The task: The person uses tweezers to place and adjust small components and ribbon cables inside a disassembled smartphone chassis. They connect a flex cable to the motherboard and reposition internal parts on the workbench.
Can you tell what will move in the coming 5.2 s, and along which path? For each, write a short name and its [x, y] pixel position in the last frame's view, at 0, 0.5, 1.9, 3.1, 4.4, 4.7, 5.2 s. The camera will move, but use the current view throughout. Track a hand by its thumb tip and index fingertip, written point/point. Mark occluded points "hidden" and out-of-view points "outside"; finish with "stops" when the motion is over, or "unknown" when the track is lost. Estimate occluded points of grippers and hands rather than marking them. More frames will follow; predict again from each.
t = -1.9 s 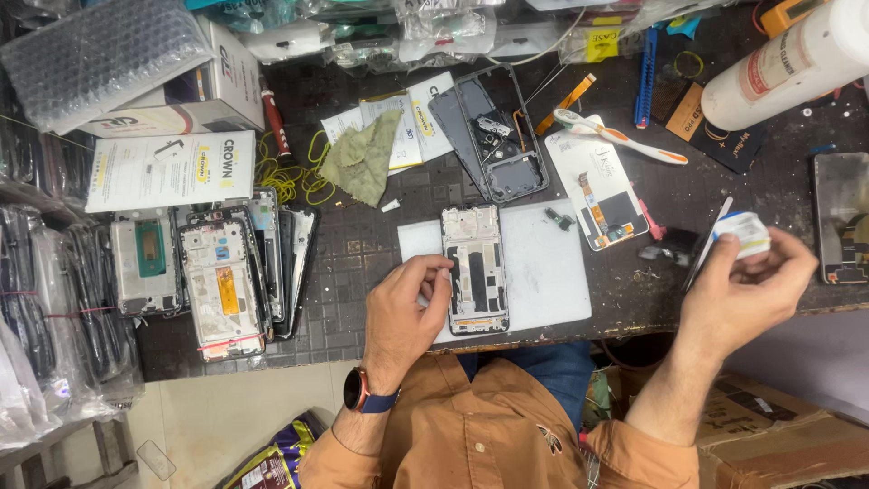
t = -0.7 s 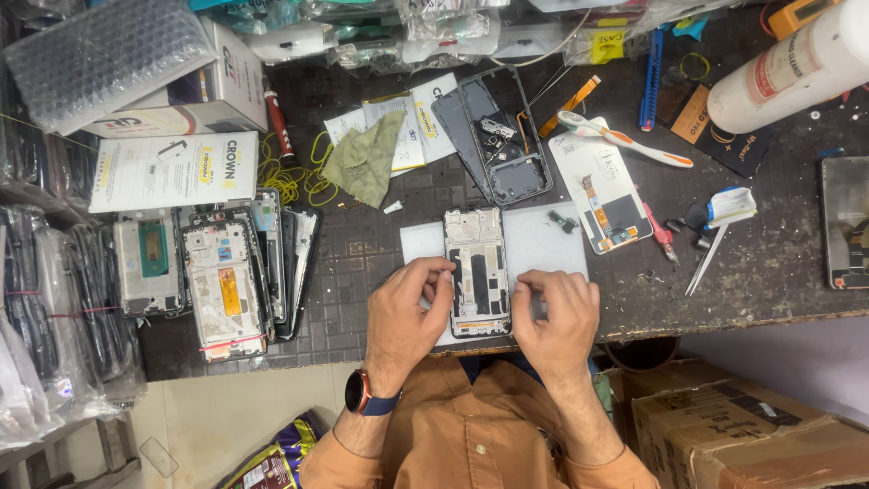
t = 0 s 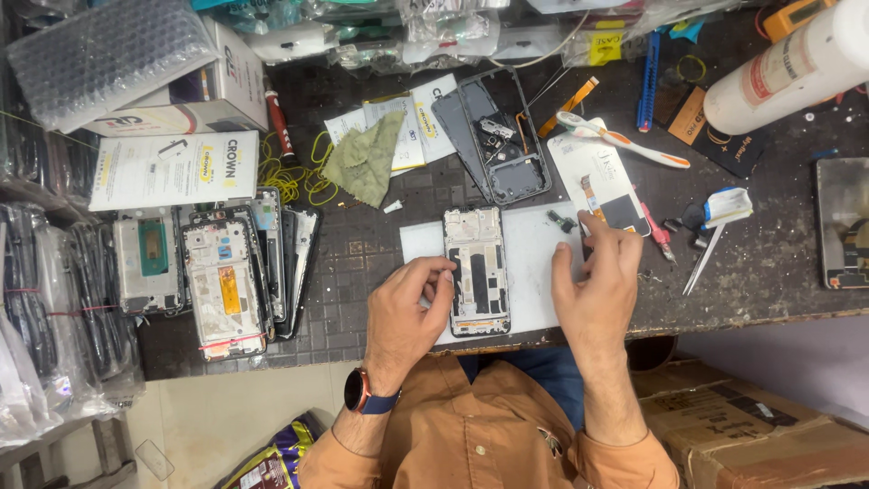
metal tweezers: [703, 259] [703, 259] [710, 259] [800, 314] [569, 352] [576, 331] [556, 345]
small green circuit board: [559, 220] [558, 228] [527, 303] [496, 297] [498, 304] stops
left hand: [446, 274]/[449, 265] [452, 279]/[454, 272] [512, 313]/[509, 304] [496, 302]/[492, 291] stops
right hand: [563, 251]/[585, 217] [566, 245]/[575, 236] [684, 283]/[704, 281] [769, 307]/[788, 307] [521, 322]/[532, 321] [524, 316]/[532, 311] [502, 313]/[515, 309]

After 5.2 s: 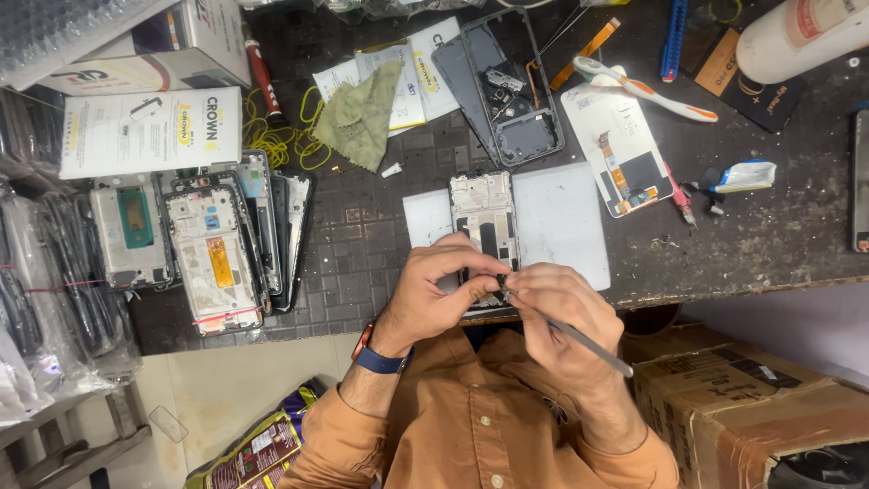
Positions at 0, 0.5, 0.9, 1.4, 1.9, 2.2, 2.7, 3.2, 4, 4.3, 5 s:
metal tweezers: [573, 333] [540, 360] [606, 319] [612, 296] [585, 303] [581, 300] [586, 286] [528, 345] [582, 301] [578, 294] [568, 284]
small green circuit board: [501, 285] [497, 277] [479, 265] [484, 258] [494, 258] [495, 260] [499, 271] [493, 270] [483, 262] [487, 259] [493, 260]
left hand: [499, 284]/[503, 268] [493, 279]/[496, 266] [476, 260]/[476, 247] [484, 264]/[481, 245] [491, 267]/[494, 244] [492, 268]/[495, 243] [494, 272]/[498, 254] [490, 271]/[491, 255] [481, 262]/[486, 243] [483, 261]/[488, 242] [491, 265]/[494, 245]
right hand: [510, 292]/[525, 289] [497, 281]/[510, 292] [543, 266]/[561, 264] [557, 266]/[562, 257] [525, 277]/[541, 274] [521, 274]/[535, 274] [521, 272]/[528, 269] [501, 276]/[509, 291] [520, 281]/[537, 271] [520, 276]/[537, 269] [520, 273]/[524, 265]

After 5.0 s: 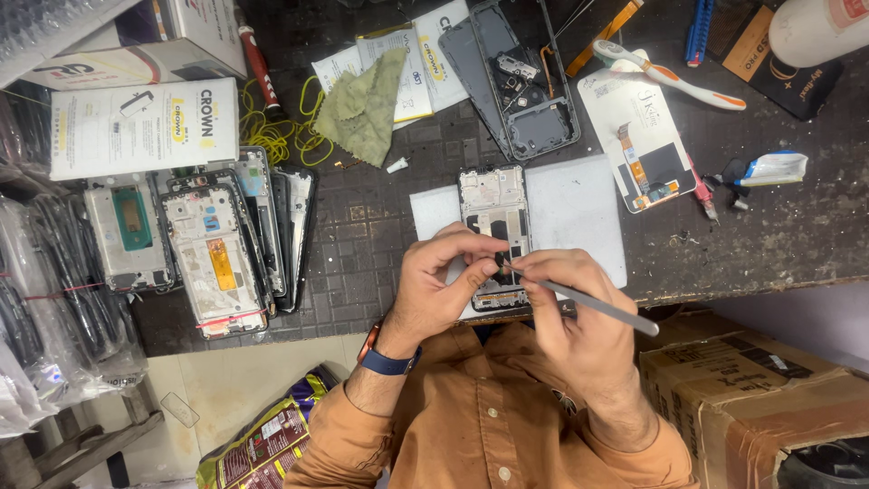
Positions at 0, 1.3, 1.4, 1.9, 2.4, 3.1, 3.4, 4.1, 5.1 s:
metal tweezers: [584, 300] [760, 250] [776, 241] [837, 206] [818, 184] [797, 204] stops
small green circuit board: [501, 262] [481, 254] [481, 252] [489, 257] [486, 259] [506, 269] [579, 264] [571, 292] [557, 297]
left hand: [498, 267]/[502, 247] [481, 259]/[470, 251] [481, 258]/[468, 250] [484, 262]/[469, 252] [483, 266]/[468, 254] [498, 272]/[491, 247] [490, 266]/[489, 251] stops
right hand: [530, 278]/[534, 271] [741, 242]/[722, 247] [783, 248]/[757, 254] [808, 241]/[820, 243] [796, 226]/[818, 230] [503, 289]/[521, 257] [568, 277]/[569, 240] [590, 309]/[583, 297] [558, 299]/[567, 284]

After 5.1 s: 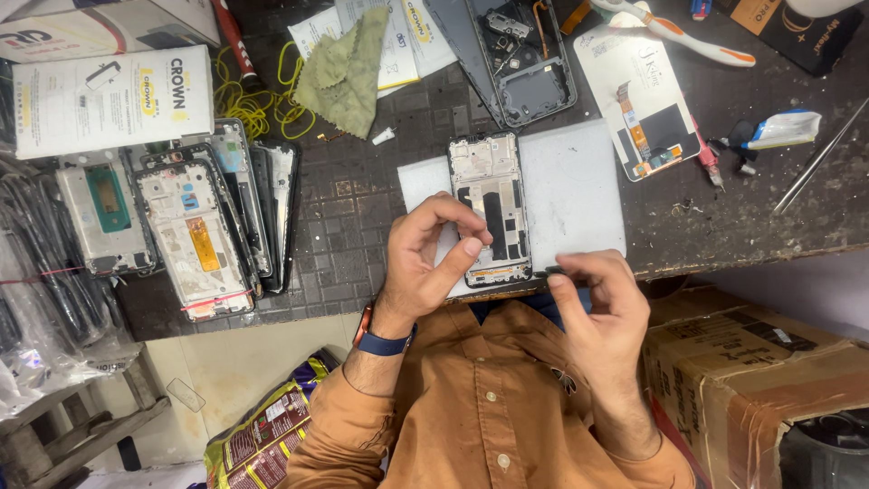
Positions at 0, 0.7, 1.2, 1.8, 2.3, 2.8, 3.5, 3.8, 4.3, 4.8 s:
small green circuit board: [553, 272] [516, 270] [501, 275] [498, 282] [498, 279] [500, 275] [501, 277] [504, 275] [511, 276] [507, 308]
white foam pad: [511, 211] [511, 211] [511, 211] [511, 211] [511, 211] [511, 211] [511, 211] [511, 211] [511, 211] [505, 229]
left hand: [478, 240]/[477, 226] [479, 239]/[478, 227] [480, 241]/[480, 226] [500, 289]/[494, 269] [494, 291]/[495, 277] [491, 288]/[488, 278] [496, 288]/[497, 276] [499, 286]/[497, 274] [499, 299]/[499, 279] [499, 328]/[498, 314]
right hand: [555, 275]/[563, 259] [526, 274]/[529, 260] [522, 275]/[519, 258] [519, 277]/[518, 263] [520, 285]/[519, 273] [522, 278]/[514, 268] [524, 285]/[515, 267] [522, 281]/[517, 267] [525, 288]/[533, 256] [534, 282]/[529, 234]

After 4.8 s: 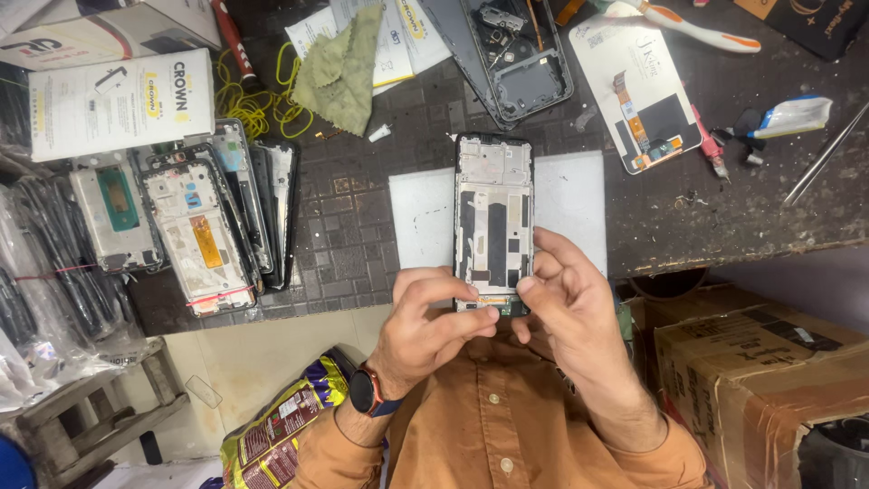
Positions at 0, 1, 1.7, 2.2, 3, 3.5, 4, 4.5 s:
small green circuit board: [502, 308] [491, 286] [512, 300] [514, 327] [485, 284] [466, 270] [440, 253] [442, 239]
silver phone chassis with black rim: [493, 224] [579, 257] [619, 295] [584, 291] [575, 268] [544, 265] [517, 236] [515, 224]
left hand: [494, 328]/[491, 314] [497, 305]/[495, 288] [521, 325]/[523, 314] [529, 343]/[517, 331] [480, 295]/[492, 281] [469, 287]/[474, 277] [451, 269]/[443, 250] [450, 256]/[430, 233]
right hand: [529, 281]/[526, 233] [526, 308]/[539, 278] [567, 339]/[556, 317] [566, 342]/[552, 304] [537, 313]/[525, 301] [595, 285]/[641, 247] [561, 263]/[613, 218] [569, 267]/[605, 213]

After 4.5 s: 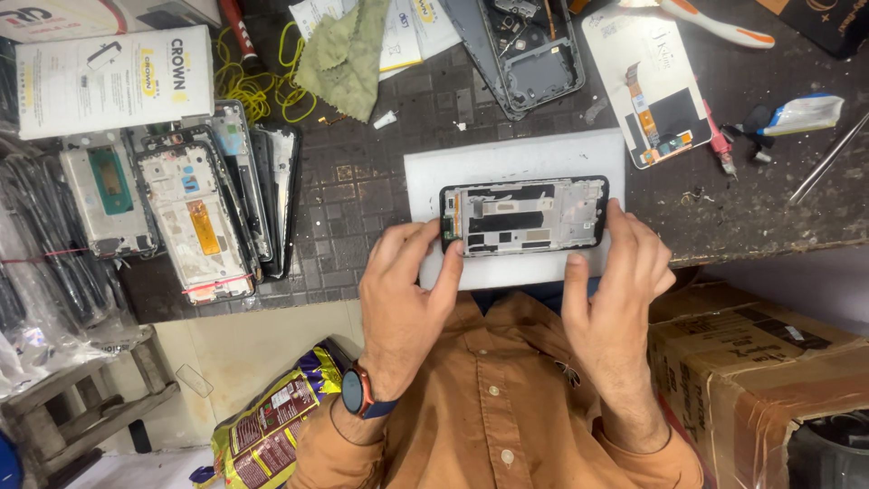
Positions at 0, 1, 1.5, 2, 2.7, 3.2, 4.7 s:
small green circuit board: [448, 230] [451, 240] [456, 249] stops
dark grey open phone frame: [528, 30] [528, 30] [528, 30] [528, 30] [535, 10] [666, 1] outside
left hand: [457, 247]/[436, 224] [455, 264]/[435, 229] [441, 241]/[431, 246] stops
right hand: [575, 261]/[614, 208] [560, 255]/[601, 204] [565, 192]/[593, 157] [546, 13]/outside [522, 83]/outside [648, 55]/outside outside

